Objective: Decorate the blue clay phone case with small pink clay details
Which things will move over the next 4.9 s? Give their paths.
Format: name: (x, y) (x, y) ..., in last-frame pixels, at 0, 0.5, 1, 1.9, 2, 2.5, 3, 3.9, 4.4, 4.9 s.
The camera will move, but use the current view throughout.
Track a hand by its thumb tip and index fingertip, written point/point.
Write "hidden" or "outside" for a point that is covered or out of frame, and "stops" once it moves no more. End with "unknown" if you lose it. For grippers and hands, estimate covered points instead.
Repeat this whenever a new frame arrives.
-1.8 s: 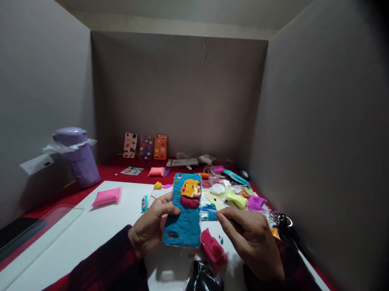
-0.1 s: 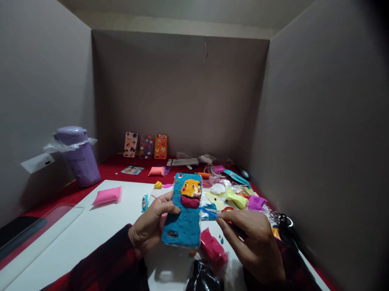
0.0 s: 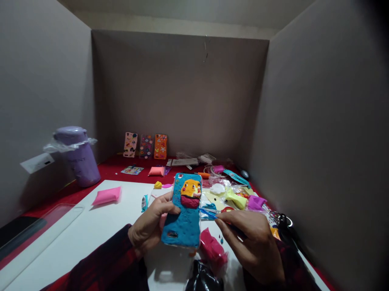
blue sculpting tool: (211, 213) (211, 212) (210, 214) (211, 214) (210, 213) (210, 214) (210, 214) (213, 212) (219, 212) (220, 216)
left hand: (183, 212)/(192, 191) (183, 213)/(192, 192) (182, 213)/(191, 193) (182, 213)/(192, 192) (182, 214)/(192, 193) (182, 213)/(191, 193) (182, 214)/(191, 195) (182, 212)/(191, 194) (181, 206)/(187, 190) (183, 203)/(187, 186)
right hand: (220, 222)/(215, 222) (220, 220)/(215, 221) (221, 221)/(216, 222) (221, 220)/(216, 222) (220, 220)/(216, 222) (220, 220)/(217, 222) (219, 220)/(215, 222) (222, 217)/(220, 223) (225, 207)/(228, 214) (210, 237)/(206, 239)

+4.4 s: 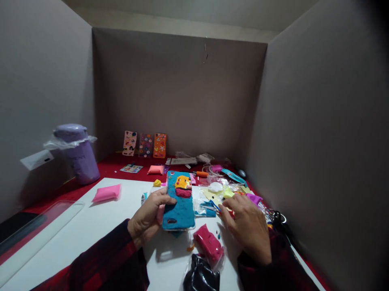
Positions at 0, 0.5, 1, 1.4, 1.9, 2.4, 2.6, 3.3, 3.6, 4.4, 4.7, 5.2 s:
blue clay phone case: (179, 200) (178, 199) (178, 209) (181, 219) (184, 224) (185, 223) (184, 231) (183, 236) stops
blue sculpting tool: (216, 208) (217, 211) (219, 215) (220, 219) (220, 219) (220, 219) (220, 219) (220, 219) (220, 219) hidden hidden hidden
bag of magenta clay: (208, 244) (206, 242) (223, 233) (234, 227) stops
bag of black clay: (202, 275) (202, 275) (202, 275) (209, 282) (217, 268) (223, 258) stops
small bag of pale pink clay: hidden hidden hidden hidden hidden hidden hidden (171, 222) (178, 223) (208, 205) (213, 202) (210, 204)
turquoise cartoon snack packet: (177, 233) (177, 233) (177, 233) (177, 233) (177, 233) (177, 233) (177, 233) (177, 233) (177, 233) (177, 233) (177, 233) (164, 238)
left hand: (179, 202)/(186, 187) (181, 199)/(186, 183) (183, 210)/(187, 199) (182, 219)/(179, 207) (172, 232)/(168, 232) (174, 232)/(177, 227) (177, 240)/(175, 238) (177, 218)/(185, 194) (186, 220)/(192, 192) (169, 185)/(168, 198) (169, 202)/(166, 200) (164, 220)/(169, 223)
right hand: (222, 204)/(225, 211) (207, 232)/(204, 234) (206, 246)/(205, 250) outside/(201, 288) (209, 250)/(212, 259) (206, 227)/(208, 230) (207, 230)/(212, 231) (204, 219)/(202, 224) (185, 224)/(186, 232) (213, 211)/(214, 216) (215, 207)/(217, 209) (214, 209)/(217, 214)

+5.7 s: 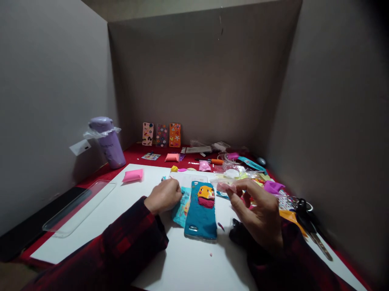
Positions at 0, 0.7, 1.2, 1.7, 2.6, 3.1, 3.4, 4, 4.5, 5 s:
turquoise cartoon snack packet: (181, 207) (177, 180) (178, 177) (178, 172) (177, 170) (178, 169) (180, 165) (180, 169) (175, 173) (173, 165)
left hand: (179, 193)/(178, 197) (177, 172)/(175, 169) (178, 171)/(174, 170) (178, 169)/(172, 170) (177, 170)/(172, 169) (177, 171)/(172, 169) (179, 171)/(174, 170) (180, 174)/(176, 171) (177, 180)/(175, 174) (173, 175)/(174, 172)
right hand: (229, 191)/(234, 196) (229, 195)/(231, 196) (229, 195)/(232, 197) (231, 195)/(231, 196) (229, 193)/(230, 195) (230, 193)/(230, 195) (231, 190)/(230, 192) stops

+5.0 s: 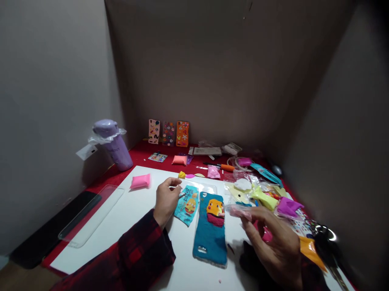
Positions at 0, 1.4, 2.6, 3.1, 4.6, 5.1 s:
small bag of pale pink clay: (239, 213) (221, 222) (223, 223) (222, 222) (230, 254) (229, 251)
left hand: (181, 187)/(182, 183) (227, 230)/(218, 230) (221, 229)/(222, 234) (220, 220)/(218, 224) (230, 257)/(233, 265) (219, 245)/(219, 259)
right hand: (245, 221)/(244, 219) (227, 229)/(221, 231) (228, 229)/(223, 229) (229, 228)/(223, 229) (235, 257)/(234, 255) unknown

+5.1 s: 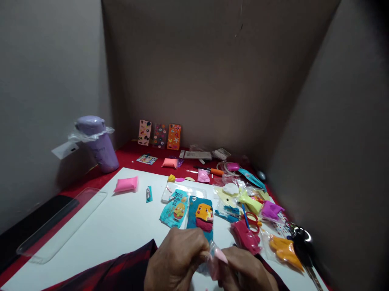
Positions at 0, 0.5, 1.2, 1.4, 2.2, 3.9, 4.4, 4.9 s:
small bag of pale pink clay: (218, 257) (216, 246) (213, 244) (211, 244) (225, 220) (228, 213) stops
left hand: (208, 251)/(207, 267) (210, 250)/(212, 258) (210, 249)/(215, 256) (212, 247)/(207, 251) (171, 191)/(171, 194) (181, 191)/(176, 197) (181, 190)/(177, 197) (187, 199)/(188, 203)

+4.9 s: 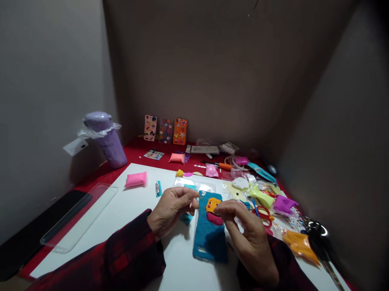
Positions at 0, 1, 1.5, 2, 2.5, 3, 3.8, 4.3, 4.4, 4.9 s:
tiny piece of pink clay: (198, 199) (212, 214) (210, 218) stops
left hand: (198, 193)/(200, 197) (215, 217)/(209, 229) (219, 223)/(212, 225) (216, 221)/(211, 233) (215, 218)/(210, 230) (217, 220)/(212, 228) (217, 223)/(209, 232) (217, 221)/(212, 230) (216, 219)/(212, 232) (213, 219)/(210, 227)
right hand: (224, 213)/(217, 217) (215, 215)/(211, 213) (215, 214)/(213, 221) (216, 215)/(214, 220) (217, 213)/(213, 220) (219, 213)/(217, 225) (217, 215)/(214, 228) (216, 214)/(215, 227) (216, 215)/(215, 228) (216, 218)/(212, 225)

